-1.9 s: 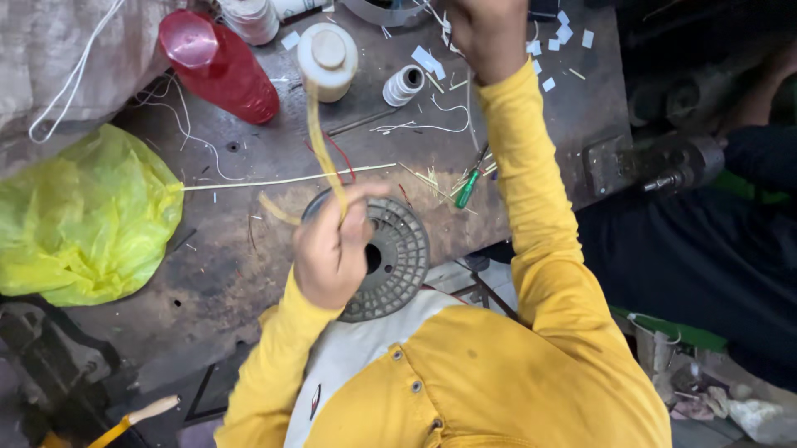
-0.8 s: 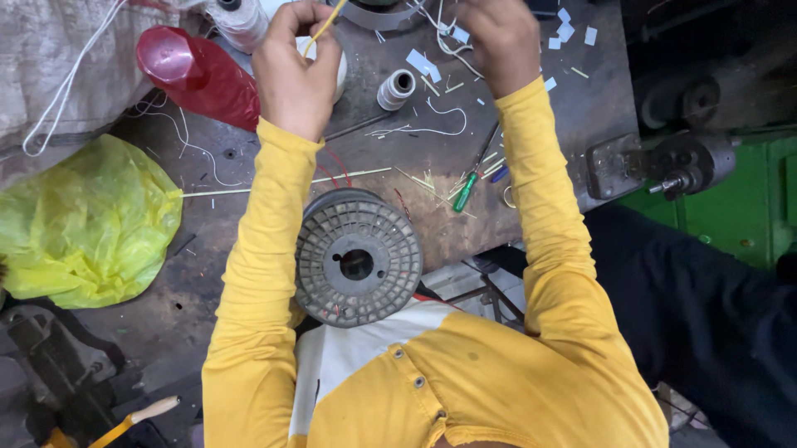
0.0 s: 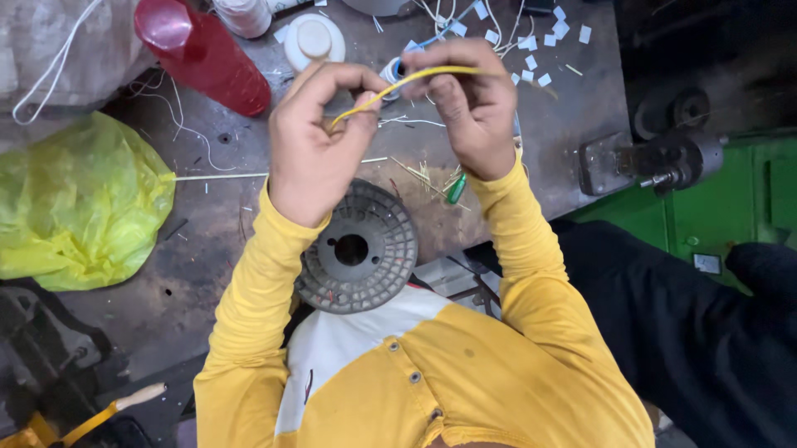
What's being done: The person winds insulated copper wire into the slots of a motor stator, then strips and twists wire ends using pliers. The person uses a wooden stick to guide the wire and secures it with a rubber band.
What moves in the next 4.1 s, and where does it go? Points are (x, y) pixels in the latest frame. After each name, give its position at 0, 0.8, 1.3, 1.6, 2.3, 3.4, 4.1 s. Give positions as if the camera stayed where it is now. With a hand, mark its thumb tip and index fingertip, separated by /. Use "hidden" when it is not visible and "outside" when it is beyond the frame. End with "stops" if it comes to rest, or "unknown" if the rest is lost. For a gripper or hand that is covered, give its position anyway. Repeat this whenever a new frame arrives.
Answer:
yellow insulated wire: (380, 95) (420, 246) (337, 187) (180, 221) (206, 294) (228, 201) (325, 204)
blue insulated wire: (417, 52) (518, 218) (438, 236) (276, 227) (353, 207) (298, 242) (332, 284)
left hand: (367, 105)/(369, 86) (419, 263)/(403, 251) (328, 227)/(308, 220) (108, 218)/(113, 207) (127, 272)/(148, 254) (242, 209)/(262, 205) (361, 162)/(364, 131)
right hand: (427, 88)/(422, 59) (455, 238)/(456, 230) (433, 244)/(432, 227) (458, 262)/(452, 249) (426, 258)/(414, 268) (372, 274)/(362, 270) (361, 321)/(354, 308)

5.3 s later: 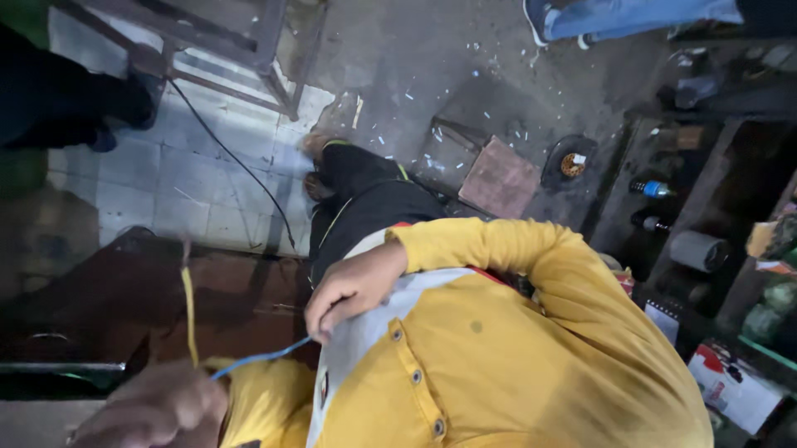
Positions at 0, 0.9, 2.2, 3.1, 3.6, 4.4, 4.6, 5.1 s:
yellow insulated wire: (192, 330) outside hidden outside (577, 204) (434, 318) (411, 353) outside
blue insulated wire: (255, 358) outside hidden outside (577, 162) (418, 327) (406, 355) (436, 446)
tan sleeved cable: hidden hidden hidden outside (548, 182) (447, 330) (440, 341) (371, 430)
left hand: (182, 410)/(147, 409) outside outside outside (555, 189)/(556, 198) (426, 301)/(424, 316) (404, 330)/(406, 340) outside
right hand: (330, 333)/(330, 342) outside unknown

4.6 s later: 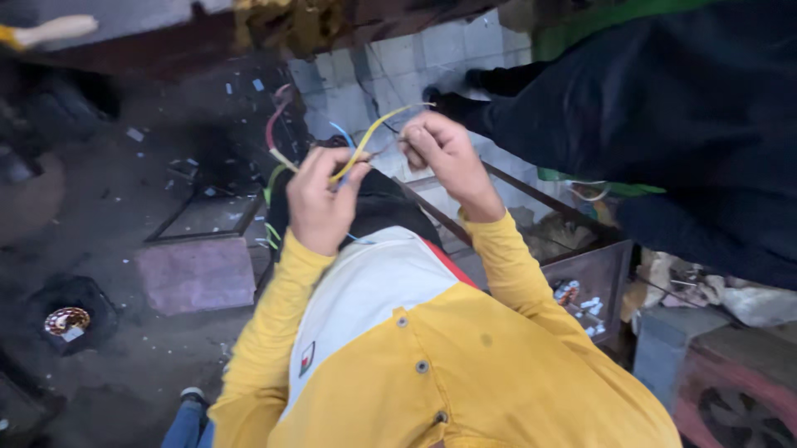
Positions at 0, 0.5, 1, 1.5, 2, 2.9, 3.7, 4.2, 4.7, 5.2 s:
yellow insulated wire: (355, 156) outside outside stops
blue insulated wire: (344, 137) (259, 44) outside stops
tan sleeved cable: (296, 168) outside outside outside outside outside outside outside outside outside
left hand: (362, 166)/(355, 156) outside outside (199, 148)/(197, 144) (233, 208)/(230, 219) (368, 2)/outside outside outside outside outside
right hand: (417, 124)/(408, 134) (333, 25)/(316, 23) outside outside outside outside outside outside outside outside

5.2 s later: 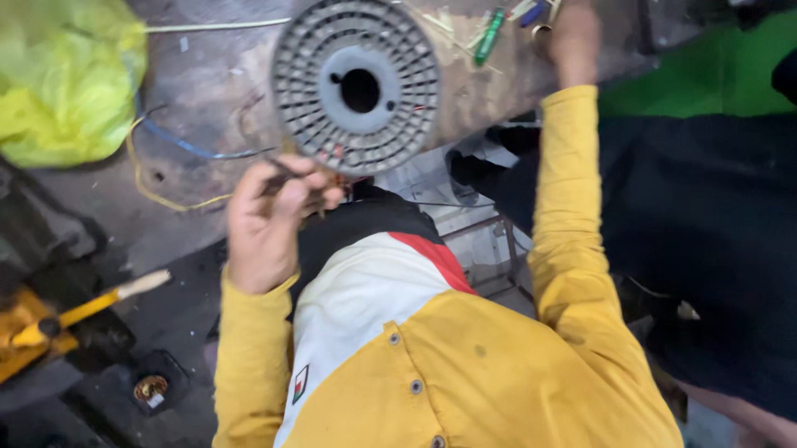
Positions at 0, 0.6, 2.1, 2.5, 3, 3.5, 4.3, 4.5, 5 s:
tan sleeved cable: (305, 184) (292, 153) (259, 195) (259, 209) (251, 216) (245, 212) (246, 186) (246, 179) (280, 206)
large brass-handled scissors: (548, 15) (600, 38) (321, 189) (313, 203) (301, 205) (293, 203) (282, 187) (286, 147) (310, 114)
short dark wire piece: hidden (221, 121) (188, 185) (196, 202) (190, 193) (186, 190) (182, 185) (169, 166) (193, 135)
left hand: (295, 186)/(304, 168) (281, 162)/(285, 132) (262, 190)/(252, 183) (254, 209)/(239, 195) (231, 219)/(232, 206) (245, 210)/(230, 213) (230, 197)/(213, 183) (207, 177)/(195, 167) (190, 151)/(189, 127)
right hand: (531, 19)/outside (547, 77)/(543, 68) (320, 218)/(331, 137) (314, 228)/(314, 144) (293, 246)/(313, 137) (289, 238)/(300, 141) (284, 232)/(278, 136) (270, 210)/(268, 138) (272, 175)/(280, 128)

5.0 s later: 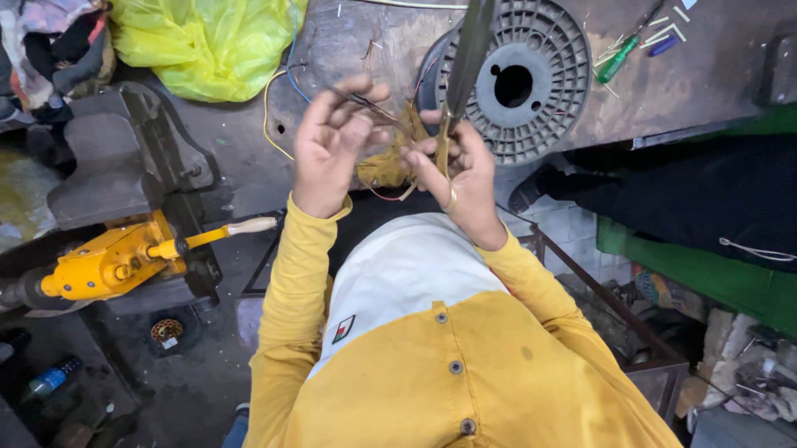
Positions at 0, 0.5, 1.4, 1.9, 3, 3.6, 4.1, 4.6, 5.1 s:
tan sleeved cable: (408, 184) (404, 179) (409, 199) (421, 138) (333, 107) (324, 118) (319, 121) (329, 149) (336, 164)
large brass-handled scissors: (453, 106) (440, 117) (437, 117) (414, 87) (410, 137) (409, 139) (413, 147) (417, 154) (418, 169)
short dark wire piece: (369, 105) (362, 97) (366, 173) hidden (311, 27) stops
left hand: (360, 118)/(362, 97) (371, 108)/(357, 107) (394, 174)/(389, 167) (361, 110)/(339, 65) (362, 117)/(359, 84) (358, 130)/(350, 108) (351, 137)/(326, 120) (375, 156)/(358, 147) (367, 161)/(348, 155)
right hand: (412, 155)/(428, 114) (412, 142)/(434, 116) (414, 149)/(433, 118) (397, 126)/(425, 90) (388, 178)/(446, 93) (397, 180)/(446, 96) (414, 175)/(447, 102) (419, 180)/(452, 109) (414, 204)/(449, 122)

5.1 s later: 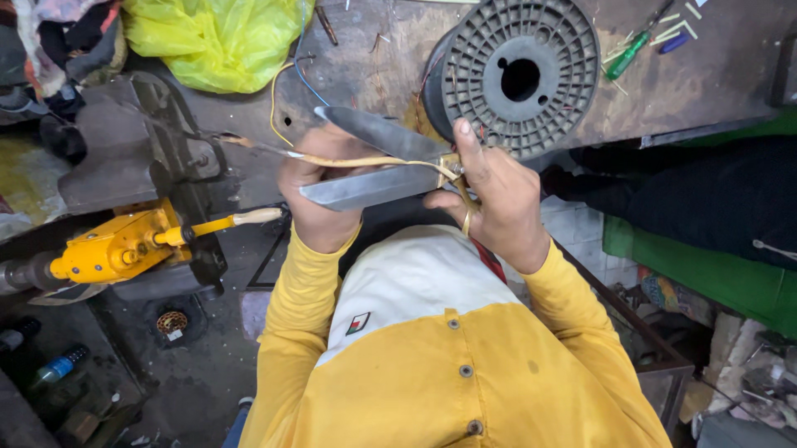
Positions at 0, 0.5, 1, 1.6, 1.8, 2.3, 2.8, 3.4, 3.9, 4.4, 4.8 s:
tan sleeved cable: (349, 162) (344, 148) (366, 172) (339, 175) (337, 177) (322, 187) (271, 194) (302, 201) (297, 206) (307, 209) (311, 205)
large brass-handled scissors: (430, 168) (434, 166) (432, 177) (421, 178) (418, 177) (417, 181) (416, 179) (415, 189) stops
left hand: (379, 160)/(361, 153) (352, 158)/(330, 152) (367, 172)/(355, 173) (364, 178)/(344, 169) (352, 181)/(337, 160) (365, 179)/(341, 174) (345, 181)/(326, 170) (361, 185)/(339, 170) (362, 205)/(332, 183) (352, 198)/(335, 177) (361, 193)/(352, 179)
right hand: (425, 203)/(462, 122) (436, 192)/(467, 124) (433, 206)/(464, 129) (424, 207)/(454, 130) (428, 198)/(455, 131) (417, 211)/(451, 131) (432, 196)/(449, 134) (408, 233)/(438, 135) (413, 220)/(437, 140) (415, 224)/(444, 138) (424, 211)/(445, 137)

